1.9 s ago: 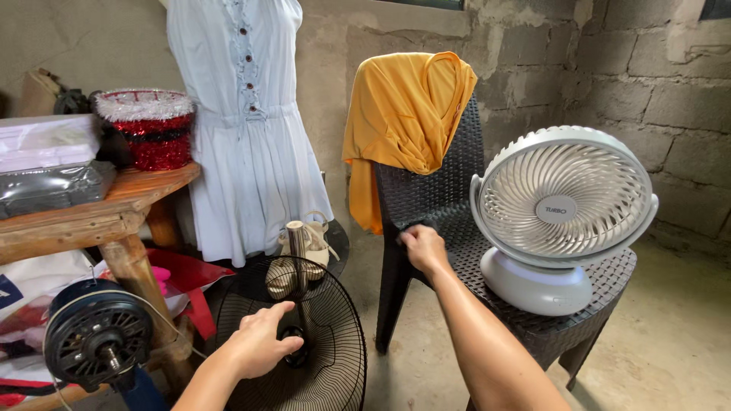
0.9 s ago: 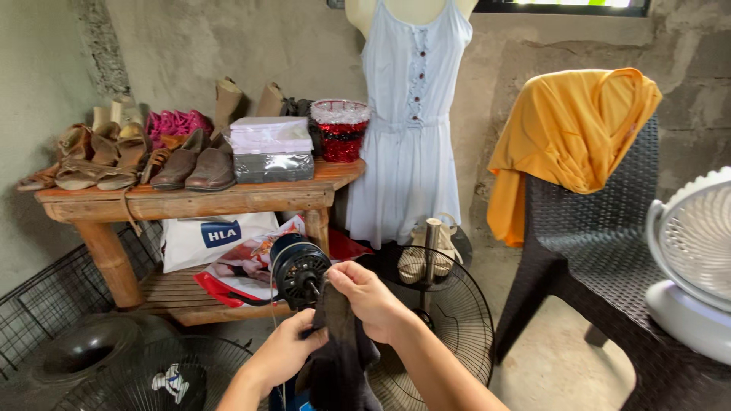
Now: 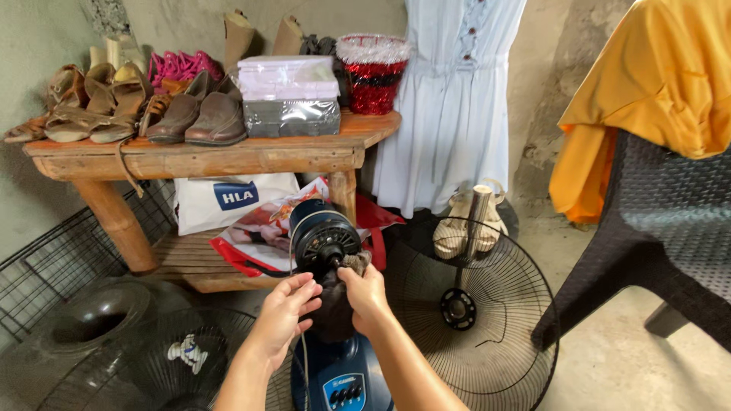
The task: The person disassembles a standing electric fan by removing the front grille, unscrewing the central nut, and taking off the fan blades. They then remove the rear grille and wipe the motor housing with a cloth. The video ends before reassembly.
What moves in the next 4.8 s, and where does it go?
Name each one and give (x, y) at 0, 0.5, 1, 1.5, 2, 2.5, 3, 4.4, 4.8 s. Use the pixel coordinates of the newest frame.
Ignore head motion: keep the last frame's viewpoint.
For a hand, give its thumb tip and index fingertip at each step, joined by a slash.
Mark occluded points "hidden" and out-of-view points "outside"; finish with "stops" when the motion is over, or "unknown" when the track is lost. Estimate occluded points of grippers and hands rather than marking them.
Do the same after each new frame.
dark gray cloth: (338, 299) (345, 353) (393, 342) (428, 292) (477, 288) (481, 288) (473, 292) (380, 288) (380, 245)
blue electric fan body with motor: (323, 237) (320, 257) (333, 266) (343, 280) (343, 280) (343, 280) (343, 280) (344, 272) (346, 274)
beige string: (318, 212) (318, 212) (318, 212) (318, 212) (357, 233) (381, 262) (378, 262) hidden hidden
left hand: (312, 283)/(313, 278) (314, 282)/(285, 272) (332, 289)/(300, 259) (295, 284)/(291, 271) (303, 218)/(306, 204) (345, 221)/(350, 230) (324, 242)/(333, 247) (329, 277)/(326, 251) (326, 278)/(326, 251)
right hand: (340, 268)/(339, 262) (326, 305)/(326, 297) (364, 320)/(362, 317) (418, 261)/(409, 250) (463, 245)/(457, 238) (469, 248)/(461, 238) (461, 252)/(454, 244) (376, 269)/(352, 288) (378, 250)/(368, 248)

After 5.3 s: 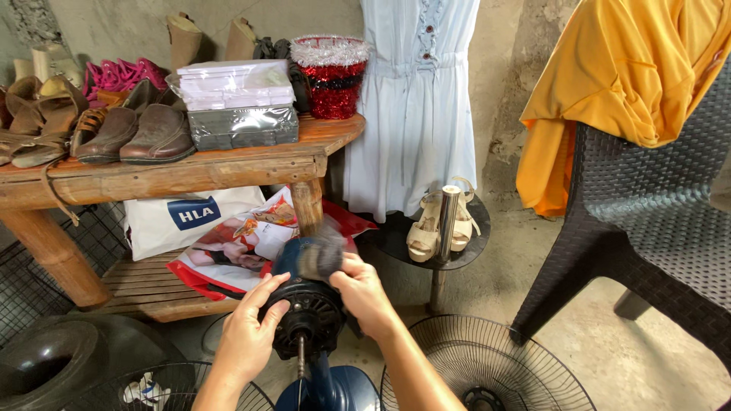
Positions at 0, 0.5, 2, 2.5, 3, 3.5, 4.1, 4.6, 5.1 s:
dark gray cloth: (323, 260) (301, 256) (352, 348) (338, 341) (337, 299) (349, 314) (356, 330) (362, 338) (360, 335)
blue electric fan body with motor: (306, 297) (302, 309) (292, 295) (290, 296) (293, 295) (296, 296) stops
left hand: (286, 302)/(283, 274) (287, 305)/(277, 278) (284, 307)/(273, 282) (284, 307)/(273, 284) (284, 306)/(272, 285) (283, 305)/(271, 287) (283, 307)/(269, 287) (283, 306)/(270, 288) (288, 346)/(266, 337)
right hand: (331, 277)/(316, 265) (300, 292)/(297, 282) (341, 311)/(332, 304) (339, 324)/(322, 313) (328, 299)/(328, 287) (330, 290)/(336, 278) (359, 290)/(352, 282) (363, 293)/(350, 281) (352, 290)/(338, 272)

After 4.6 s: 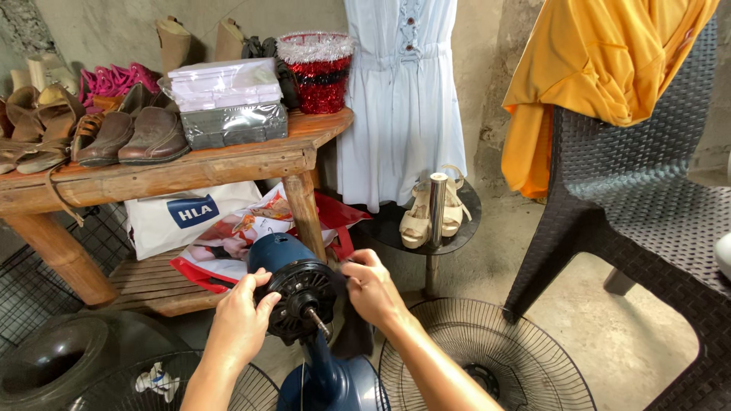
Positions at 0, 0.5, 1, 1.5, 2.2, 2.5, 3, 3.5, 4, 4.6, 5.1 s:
dark gray cloth: (352, 320) (350, 317) (323, 316) (328, 319) (359, 337) (332, 370) (255, 379) (272, 364) (266, 370) (301, 371) (289, 394)
left hand: (277, 293)/(265, 277) (284, 331)/(263, 324) (281, 330)/(264, 332) (275, 328)/(264, 329) (269, 304)/(258, 291) (268, 300)/(256, 290) (249, 311)/(265, 291) (244, 314)/(264, 292) (242, 312)/(262, 293) (268, 305)/(260, 293) (271, 308)/(258, 296)
right hand: (351, 278)/(340, 268) (341, 276)/(327, 259) (317, 281)/(295, 279) (327, 276)/(304, 272) (359, 309)/(349, 296) (343, 335)/(336, 328) (278, 341)/(294, 294) (267, 302)/(275, 290) (265, 301)/(272, 295) (294, 359)/(300, 349) (298, 349)/(309, 342)

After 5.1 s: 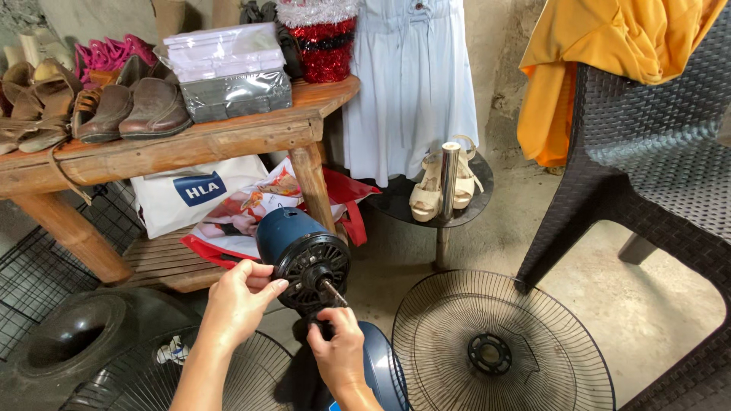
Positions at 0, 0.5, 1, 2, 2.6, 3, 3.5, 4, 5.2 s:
dark gray cloth: (304, 365) (301, 367) (314, 343) (333, 339) (334, 339) (334, 355) (328, 332) (314, 333) (331, 353)
right hand: (312, 322)/(322, 316) (310, 312)/(315, 308) (313, 311)/(316, 309) (338, 298)/(345, 287) (338, 294)/(343, 285) (331, 304)/(333, 300) (326, 314)/(326, 305) (315, 306)/(316, 299) (337, 323)/(336, 310)

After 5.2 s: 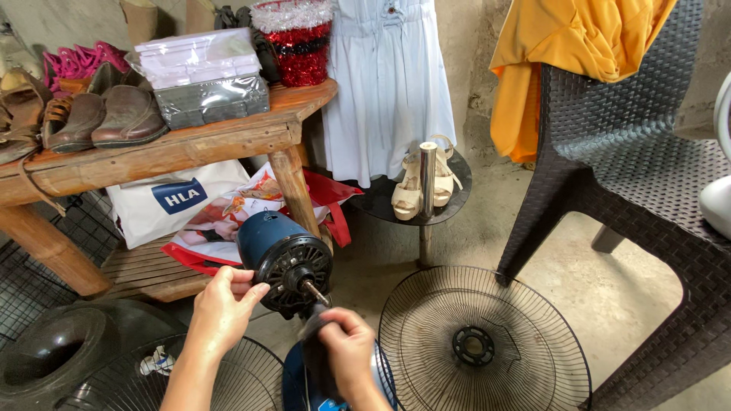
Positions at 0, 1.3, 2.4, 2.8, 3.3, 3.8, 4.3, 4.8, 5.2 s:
dark gray cloth: (318, 354) (372, 312) (329, 324) (327, 332) (337, 249) (326, 269) (338, 292) (315, 308) (254, 336)
blue electric fan body with motor: (286, 260) (278, 253) (278, 257) (283, 262) (285, 262) (282, 260) (283, 260) (265, 246) (278, 249)
left hand: (266, 286)/(249, 278) (266, 288)/(248, 280) (261, 291)/(248, 279) (263, 291)/(249, 280) (264, 291)/(250, 280) (264, 289)/(249, 277) (265, 288)/(250, 276) (277, 292)/(286, 278) (205, 279)/(224, 274)
right hand: (322, 324)/(321, 311) (287, 283)/(290, 266) (291, 272)/(298, 259) (317, 272)/(326, 265) (330, 252)/(332, 248) (320, 266)/(319, 253) (326, 265)/(319, 254) (286, 262)/(284, 262) (284, 251)/(288, 239)

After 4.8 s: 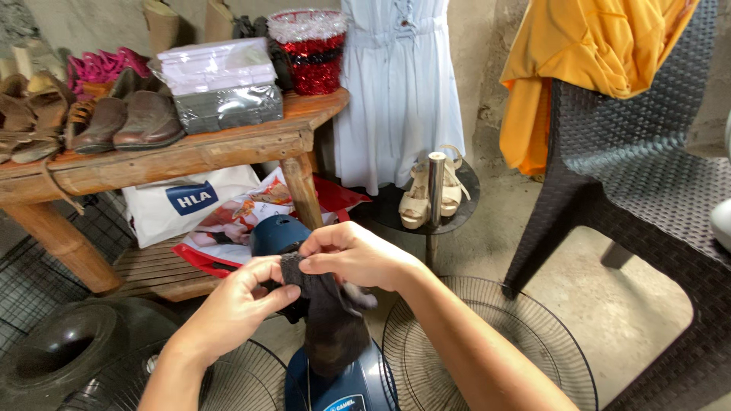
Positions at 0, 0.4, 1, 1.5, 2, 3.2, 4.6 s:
dark gray cloth: (329, 311) (269, 335) (291, 320) (293, 331) (294, 337) (298, 332) (324, 349)
blue electric fan body with motor: (283, 248) (295, 251) (300, 259) stops
left hand: (292, 294)/(300, 280) (225, 278)/(242, 274) (282, 311)/(274, 286) (274, 299)/(256, 283) (275, 298)/(257, 281) (285, 297)/(257, 288) (293, 321)/(282, 311)
right hand: (303, 264)/(301, 264) (300, 254)/(305, 242) (322, 258)/(323, 243) (319, 265)/(326, 246) (316, 272)/(324, 240) (311, 288)/(328, 240) (331, 254)/(335, 215)

